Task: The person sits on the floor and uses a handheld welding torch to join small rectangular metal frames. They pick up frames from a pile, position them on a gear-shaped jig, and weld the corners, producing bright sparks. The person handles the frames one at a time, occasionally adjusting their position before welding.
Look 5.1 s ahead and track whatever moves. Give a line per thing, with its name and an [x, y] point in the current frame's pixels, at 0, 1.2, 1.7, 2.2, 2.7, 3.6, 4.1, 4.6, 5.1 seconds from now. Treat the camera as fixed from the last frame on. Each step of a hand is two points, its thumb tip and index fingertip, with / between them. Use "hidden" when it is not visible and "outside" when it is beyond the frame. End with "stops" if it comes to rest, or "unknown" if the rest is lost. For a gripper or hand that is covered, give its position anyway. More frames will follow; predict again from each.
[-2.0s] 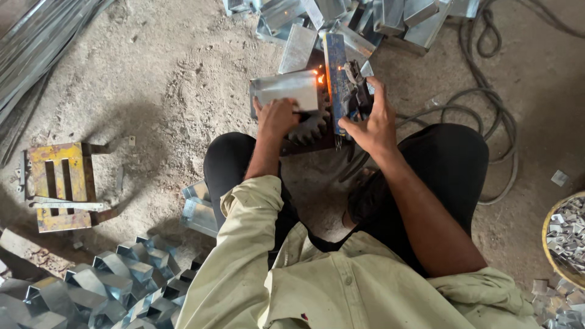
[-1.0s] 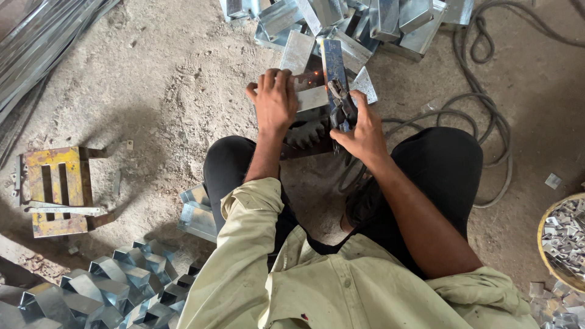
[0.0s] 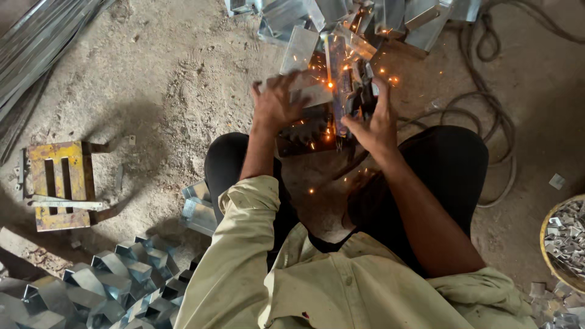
welding electrode holder: [360, 91] [343, 105] [345, 105] [358, 96] [353, 104] [344, 98] [340, 104] [348, 99] [347, 99]
rectangular metal frame: [298, 95] [291, 86] [292, 88] [292, 88] outside hidden hidden hidden hidden
rectangular metal frame: [198, 216] [198, 216] [198, 216] [198, 216] [204, 217] [209, 218] [201, 213] [233, 72] [300, 87]
left hand: [307, 97]/[296, 71] [289, 84]/[287, 86] [290, 85]/[290, 85] [289, 88]/[286, 85] [295, 34]/[301, 6] [225, 216]/[221, 221] [210, 206]/[204, 206] [244, 95]/[214, 70] [298, 103]/[296, 73]
right hand: [343, 118]/[371, 80] [333, 129]/[352, 88] [332, 130]/[349, 94] [340, 121]/[367, 84] [342, 127]/[365, 90] [335, 124]/[354, 88] [329, 130]/[349, 90] [334, 126]/[359, 86] [332, 125]/[360, 85]

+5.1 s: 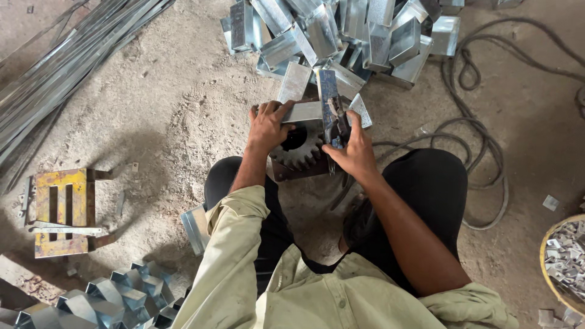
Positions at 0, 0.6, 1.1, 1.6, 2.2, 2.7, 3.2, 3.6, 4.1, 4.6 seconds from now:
welding electrode holder: [337, 123] [336, 122] [337, 122] [339, 128] [347, 119] [329, 128] [328, 126] [332, 127] [347, 112] [349, 116]
rectangular metal frame: [294, 113] [289, 115] [290, 115] [289, 114] [288, 92] [277, 108] [278, 110] [278, 109] [280, 109] [286, 119]
left hand: [293, 128]/[291, 100] [272, 101]/[266, 91] [270, 100]/[264, 91] [269, 99]/[262, 90] [291, 109]/[277, 106] [281, 108]/[283, 110] [283, 110]/[285, 114] [276, 118]/[282, 114] [275, 112]/[281, 113] [302, 136]/[300, 127]
right hand: [324, 147]/[349, 111] [323, 145]/[344, 110] [324, 144]/[342, 112] [323, 142]/[340, 115] [331, 139]/[356, 107] [320, 150]/[338, 112] [318, 148]/[335, 110] [318, 147]/[331, 118] [330, 133]/[353, 100] [344, 129]/[358, 112]

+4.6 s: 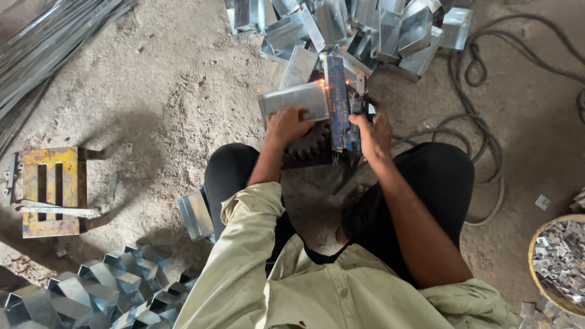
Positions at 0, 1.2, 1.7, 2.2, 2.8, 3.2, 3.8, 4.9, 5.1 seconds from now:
welding electrode holder: [359, 102] [342, 114] [343, 115] [386, 92] [370, 95] [343, 107] [338, 108] [340, 109] [346, 106]
rectangular metal frame: [293, 102] [302, 108] [300, 107] [301, 106] [292, 83] [287, 91] [288, 94] stops
left hand: [307, 121]/[305, 111] [286, 85]/[285, 79] [283, 86]/[283, 81] [304, 93]/[303, 84] [287, 89]/[289, 90] [285, 94]/[288, 95] [289, 95]/[291, 99] [287, 97]/[285, 94] [289, 97]/[285, 97]
right hand: [353, 116]/[368, 98] [334, 137]/[353, 103] [335, 137]/[348, 108] [371, 109]/[391, 90] [355, 114]/[374, 93] [331, 132]/[354, 99] [328, 132]/[347, 99] [328, 131]/[345, 101] [330, 126]/[350, 97]

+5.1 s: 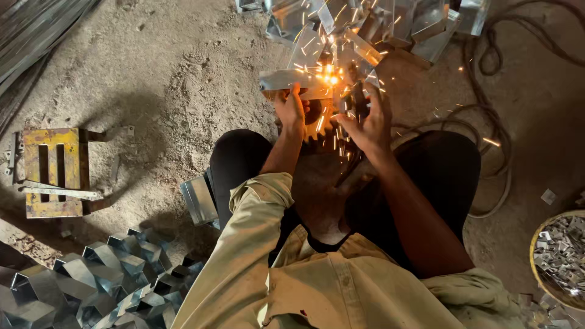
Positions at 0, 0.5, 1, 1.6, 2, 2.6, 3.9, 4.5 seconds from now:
welding electrode holder: [357, 96] [359, 105] [464, 75] [480, 83] [478, 88] [500, 115] [369, 89] [394, 87]
rectangular metal frame: [295, 83] [243, 76] hidden hidden hidden hidden hidden hidden
long welding rod: hidden hidden hidden hidden [349, 153] [353, 184] [335, 144] [328, 80]
left hand: [297, 84]/[293, 83] [241, 55]/[230, 50] [350, 107]/[347, 102] [351, 156]/[347, 155] [345, 225]/[347, 223] [357, 118]/[363, 114] [345, 121]/[350, 101] [303, 92]/[307, 80]
right hand: [340, 116]/[362, 87] [347, 123]/[373, 94] [449, 87]/[465, 77] [465, 99]/[485, 83] [467, 104]/[481, 87] [533, 100]/[502, 96] [369, 118]/[394, 88] [388, 101]/[379, 95]

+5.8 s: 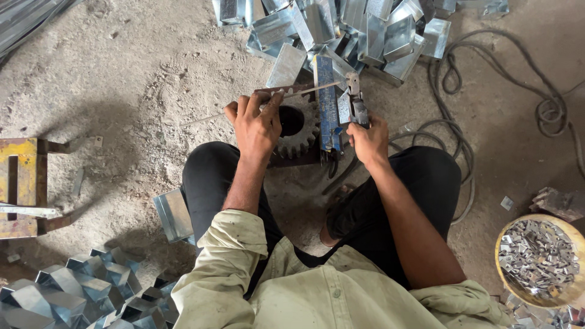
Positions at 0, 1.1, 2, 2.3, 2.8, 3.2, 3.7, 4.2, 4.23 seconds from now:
welding electrode holder: [356, 104] [352, 120] [390, 115] [393, 104] [394, 106] [418, 125] [423, 179] [420, 189] [420, 189]
rectangular metal frame: hidden hidden [204, 201] [206, 204] [154, 101] [282, 94] [286, 93] stops
long welding rod: [265, 101] [300, 85] [343, 61] [345, 57] [341, 67] [368, 67] [375, 112] [377, 122] [377, 122]
left hand: [272, 107]/[281, 91] [265, 103]/[267, 85] [223, 214]/[210, 206] [230, 208]/[225, 208] [164, 138]/[144, 123] [284, 115]/[270, 89] [278, 110]/[280, 78] [274, 106]/[276, 69] [273, 106]/[276, 69]
right hand: [350, 125]/[349, 122] [339, 145]/[338, 133] [383, 112]/[388, 111] [367, 121]/[400, 100] [365, 135]/[413, 99] [386, 141]/[421, 120] [389, 188]/[426, 170] [386, 197]/[421, 182] [386, 197]/[421, 182]

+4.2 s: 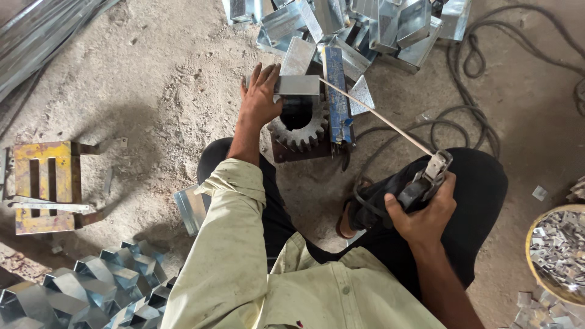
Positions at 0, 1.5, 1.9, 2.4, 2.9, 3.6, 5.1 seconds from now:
welding electrode holder: [425, 182] [442, 171] [379, 196] [425, 178] [412, 188] [421, 184] [420, 184]
long welding rod: [378, 113] [389, 108] [348, 125] [378, 112] [377, 114] [378, 114] [380, 120]
left hand: [278, 101]/[277, 64] [262, 94]/[260, 60] [265, 95]/[257, 55] [267, 95]/[256, 55] [255, 83]/[249, 55] [248, 83]/[229, 57] [245, 83]/[230, 60]
right hand: [389, 190]/[426, 174] [408, 183]/[434, 173] [356, 206]/[391, 180] [389, 190]/[425, 174] [380, 193]/[421, 172] [387, 192]/[426, 175] [386, 193]/[422, 178]

